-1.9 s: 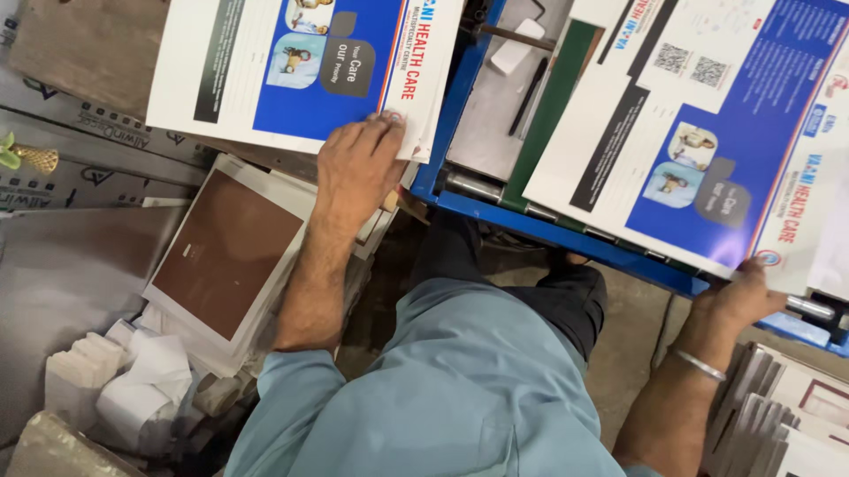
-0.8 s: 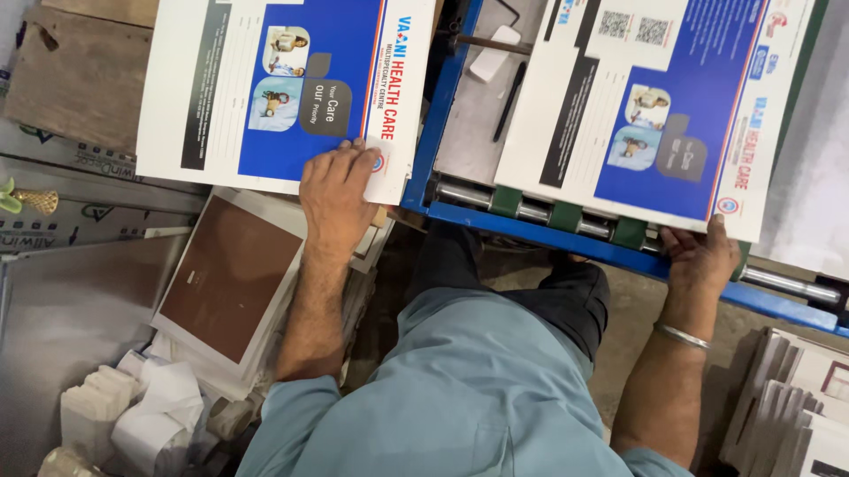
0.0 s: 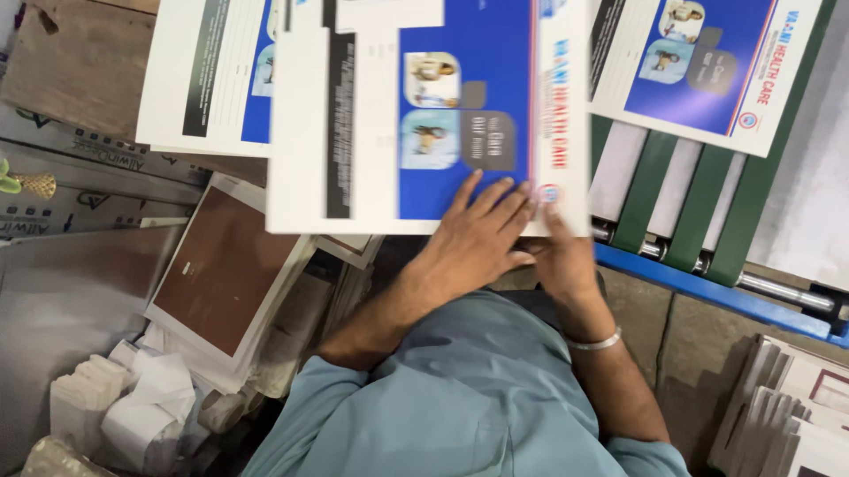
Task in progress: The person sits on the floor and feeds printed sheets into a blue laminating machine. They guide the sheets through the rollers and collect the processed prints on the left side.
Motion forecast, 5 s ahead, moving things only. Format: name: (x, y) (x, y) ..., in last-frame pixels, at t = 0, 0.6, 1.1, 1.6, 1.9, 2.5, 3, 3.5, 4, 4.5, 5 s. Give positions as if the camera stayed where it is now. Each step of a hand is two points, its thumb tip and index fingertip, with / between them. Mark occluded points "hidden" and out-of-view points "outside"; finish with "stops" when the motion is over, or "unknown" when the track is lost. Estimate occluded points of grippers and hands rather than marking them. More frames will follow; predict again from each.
printed health care sheet: (431, 106) (696, 116) (670, 145) (667, 112) (661, 87) (661, 87) hidden hidden hidden hidden hidden
printed health care sheet: (212, 73) (294, 82) (305, 75) (299, 80) (280, 93) (430, 130) (660, 118) (651, 156) (659, 128) (658, 97) (693, 74)
printed health care sheet: hidden hidden hidden hidden hidden (209, 99) (209, 99) (297, 88) (297, 85) (291, 86) (277, 91)
left hand: (520, 253)/(522, 195) (388, 179)/(389, 138) (387, 176)/(389, 139) (388, 182)/(390, 143) (355, 174)/(365, 137) (504, 252)/(499, 193) (385, 174)/(376, 133) (381, 179)/(384, 143) (379, 173)/(378, 145) (381, 176)/(377, 143) (353, 158)/(356, 123)
right hand: (536, 221)/(546, 187) (767, 244)/(781, 238) (701, 303)/(715, 289) (717, 234)/(720, 224) (697, 236)/(681, 230) (582, 205)/(577, 184) (750, 235)/(769, 219) (703, 305)/(711, 289) (721, 254)/(735, 240) (729, 200)/(713, 189) (617, 217)/(606, 203)

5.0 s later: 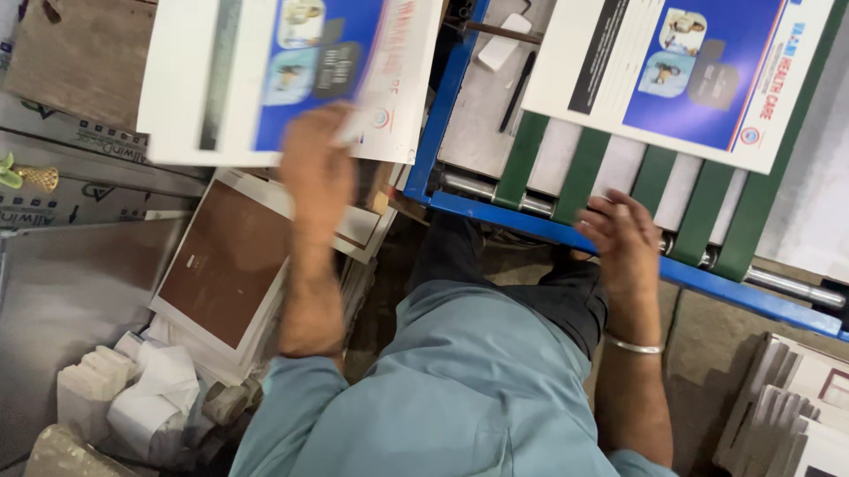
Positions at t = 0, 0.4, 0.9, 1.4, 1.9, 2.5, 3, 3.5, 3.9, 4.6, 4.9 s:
printed health care sheet: (272, 80) (487, 115) (670, 121) (652, 148) (660, 105) (690, 76) (690, 76) hidden hidden hidden hidden
printed health care sheet: (405, 113) (405, 113) (287, 75) (295, 63) (292, 67) (399, 93) (620, 101) (664, 117) (656, 146) (663, 88) (696, 51)
printed health care sheet: hidden hidden hidden hidden hidden (192, 69) (192, 69) (286, 77) (295, 73) (289, 80) (275, 73)
left hand: (351, 149)/(354, 113) (493, 234)/(489, 178) (384, 164)/(382, 126) (386, 170)/(382, 130) (383, 171)/(383, 130) (479, 211)/(485, 160) (398, 163)/(384, 112) (386, 171)/(379, 124) (378, 158)/(377, 130) (373, 163)/(375, 132) (341, 161)/(352, 118)
right hand: (619, 210)/(609, 195) (601, 196)/(612, 172) (726, 251)/(754, 238) (697, 283)/(719, 267) (711, 221)/(706, 211) (553, 223)/(541, 196) (715, 214)/(735, 196) (722, 251)/(745, 236) (688, 298)/(710, 282) (712, 212)/(706, 204) (658, 219)/(649, 210)

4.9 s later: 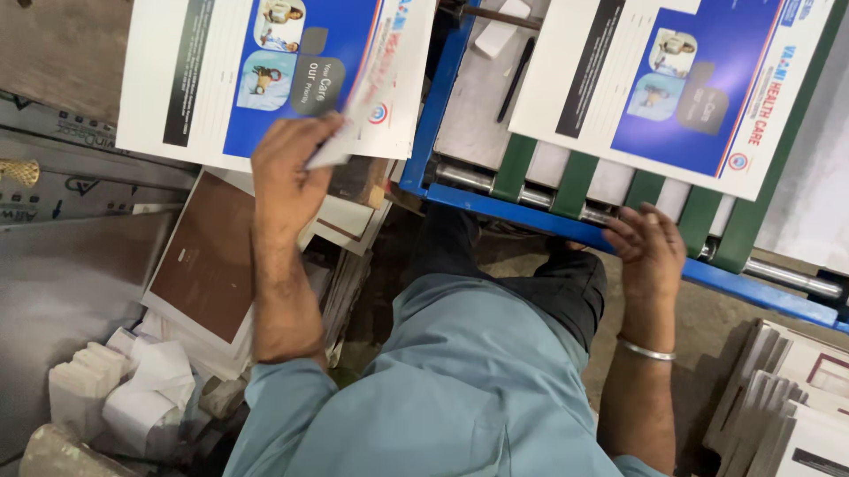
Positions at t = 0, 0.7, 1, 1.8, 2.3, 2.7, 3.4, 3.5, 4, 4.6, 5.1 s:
printed health care sheet: (259, 80) (531, 125) (671, 110) (678, 121) (667, 87) (715, 57) (715, 57) (715, 57) hidden hidden hidden
printed health care sheet: (395, 106) (395, 106) (265, 77) (277, 66) (265, 77) (263, 73) (487, 120) (549, 117) (662, 131) (651, 106) (685, 89)
printed health care sheet: hidden hidden hidden hidden hidden hidden (203, 87) (203, 87) (271, 70) (272, 68) (272, 89)
left hand: (331, 167)/(340, 123) (421, 187)/(390, 122) (374, 157)/(371, 114) (374, 156)/(372, 125) (376, 165)/(368, 129) (338, 155)/(338, 119) (458, 223)/(447, 167) (418, 190)/(395, 132) (371, 157)/(366, 121) (365, 150)/(363, 120) (361, 161)/(360, 119)
right hand: (652, 216)/(643, 206) (666, 201)/(686, 175) (752, 235)/(770, 224) (711, 251)/(722, 239) (708, 202)/(691, 196) (693, 175)/(679, 168) (622, 186)/(630, 159) (675, 187)/(688, 164) (719, 265)/(737, 251) (720, 213)/(731, 198) (676, 223)/(663, 214)

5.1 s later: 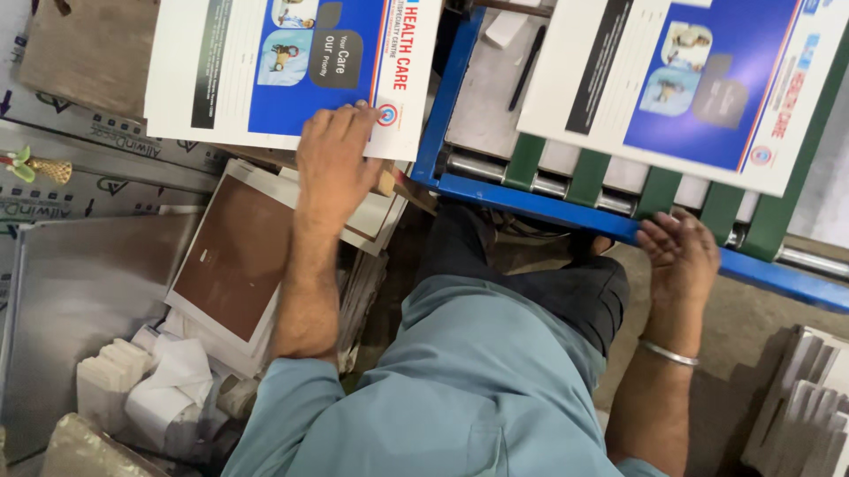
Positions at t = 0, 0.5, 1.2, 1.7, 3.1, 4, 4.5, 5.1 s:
printed health care sheet: (292, 73) (417, 119) (683, 124) (663, 149) (709, 39) hidden hidden hidden
printed health care sheet: hidden (203, 70) (203, 70) (299, 56) (358, 57) (693, 116) (671, 128) (684, 76)
printed health care sheet: hidden hidden hidden hidden (178, 30) (297, 60) (305, 52) (292, 50)
left hand: (376, 152)/(374, 111) (498, 217)/(508, 175) (389, 152)/(376, 109) (387, 146)/(381, 116) (417, 161)/(423, 118) (392, 161)/(390, 121) stops
right hand: (693, 219)/(679, 211) (553, 225)/(539, 195) (772, 239)/(787, 221) (726, 295)/(743, 279) (584, 213)/(570, 191) (774, 251)/(790, 236) (750, 258)/(763, 246) (751, 209)/(737, 202)

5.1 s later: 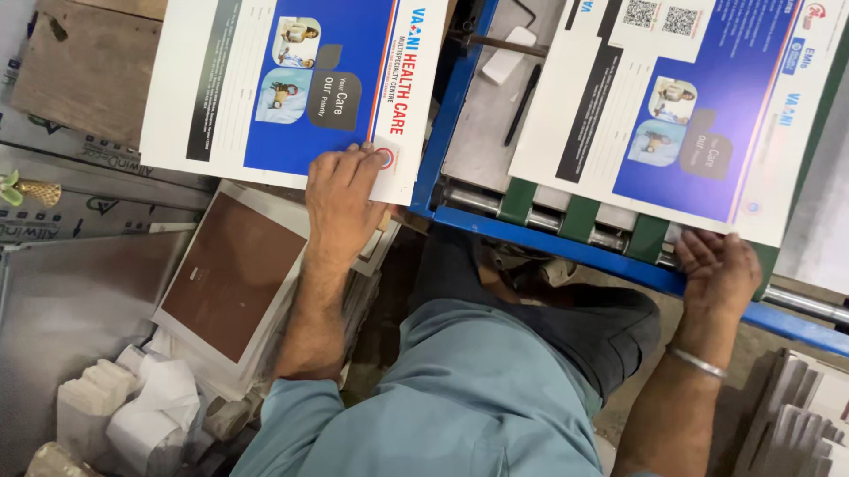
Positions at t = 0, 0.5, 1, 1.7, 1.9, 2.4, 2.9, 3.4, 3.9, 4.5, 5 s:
printed health care sheet: (674, 103) (680, 76) (680, 76) hidden hidden hidden hidden hidden hidden hidden hidden
printed health care sheet: (292, 90) (349, 100) (580, 128) (658, 159) (662, 151) (670, 111) (717, 91) (717, 91) hidden hidden hidden
printed health care sheet: hidden (164, 80) (164, 80) (293, 90) (294, 87) (290, 89) (282, 93) (521, 127) (689, 130) (662, 155) (673, 111)
printed health care sheet: hidden hidden hidden hidden hidden hidden (406, 125) (406, 125) (288, 88) (296, 85) (288, 92)
left hand: (387, 191)/(383, 152) (416, 198)/(424, 157) (420, 202)/(399, 146) (379, 182)/(376, 149) (381, 182)/(377, 150) (367, 182)/(374, 153) (364, 178)/(370, 136) (461, 233)/(443, 174) (392, 182)/(374, 139) (383, 180)/(377, 155) (382, 182)/(377, 155)
right hand: (738, 234)/(726, 226) (570, 242)/(561, 216) (694, 218)/(712, 201) (718, 312)/(737, 295) (726, 298)/(742, 283) (716, 234)/(712, 223) (618, 238)/(605, 220) (648, 221)/(661, 196) (768, 275)/(783, 262) (727, 299)/(747, 284) (710, 239)/(699, 231)

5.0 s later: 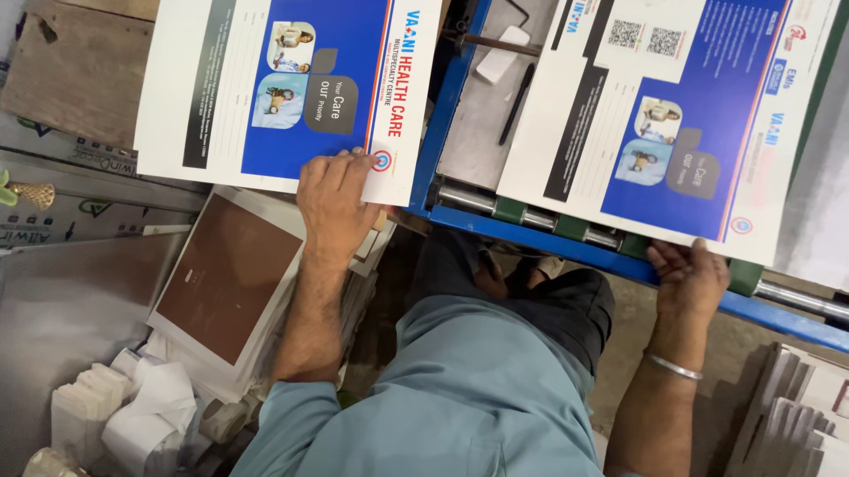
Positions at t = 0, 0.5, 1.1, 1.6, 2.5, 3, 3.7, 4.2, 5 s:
printed health care sheet: (666, 113) (676, 92) (676, 92) (676, 92) hidden hidden hidden hidden hidden
printed health care sheet: (285, 93) (379, 124) (651, 139) (647, 184) (663, 119) (684, 80) (684, 80) hidden hidden
printed health care sheet: hidden (284, 94) (284, 94) (284, 94) (284, 94) (292, 87) (491, 132) (681, 128) (669, 121)
printed health care sheet: hidden hidden hidden hidden hidden hidden (227, 86) (293, 90) (295, 83)
left hand: (379, 183)/(373, 156) (464, 230)/(474, 196) (442, 383)/(502, 285) (458, 391)/(479, 337) (385, 173)/(375, 138) (366, 161)/(360, 128) (487, 253)/(480, 191) (385, 174)/(376, 134) (383, 173)/(375, 141)
right hand: (702, 239)/(691, 231) (564, 256)/(551, 224) (730, 274)/(750, 262) (708, 334)/(735, 319) (743, 225)/(746, 214) (675, 254)/(663, 244) (623, 204)/(632, 180) (762, 258)/(782, 249) (747, 232)/(758, 219)

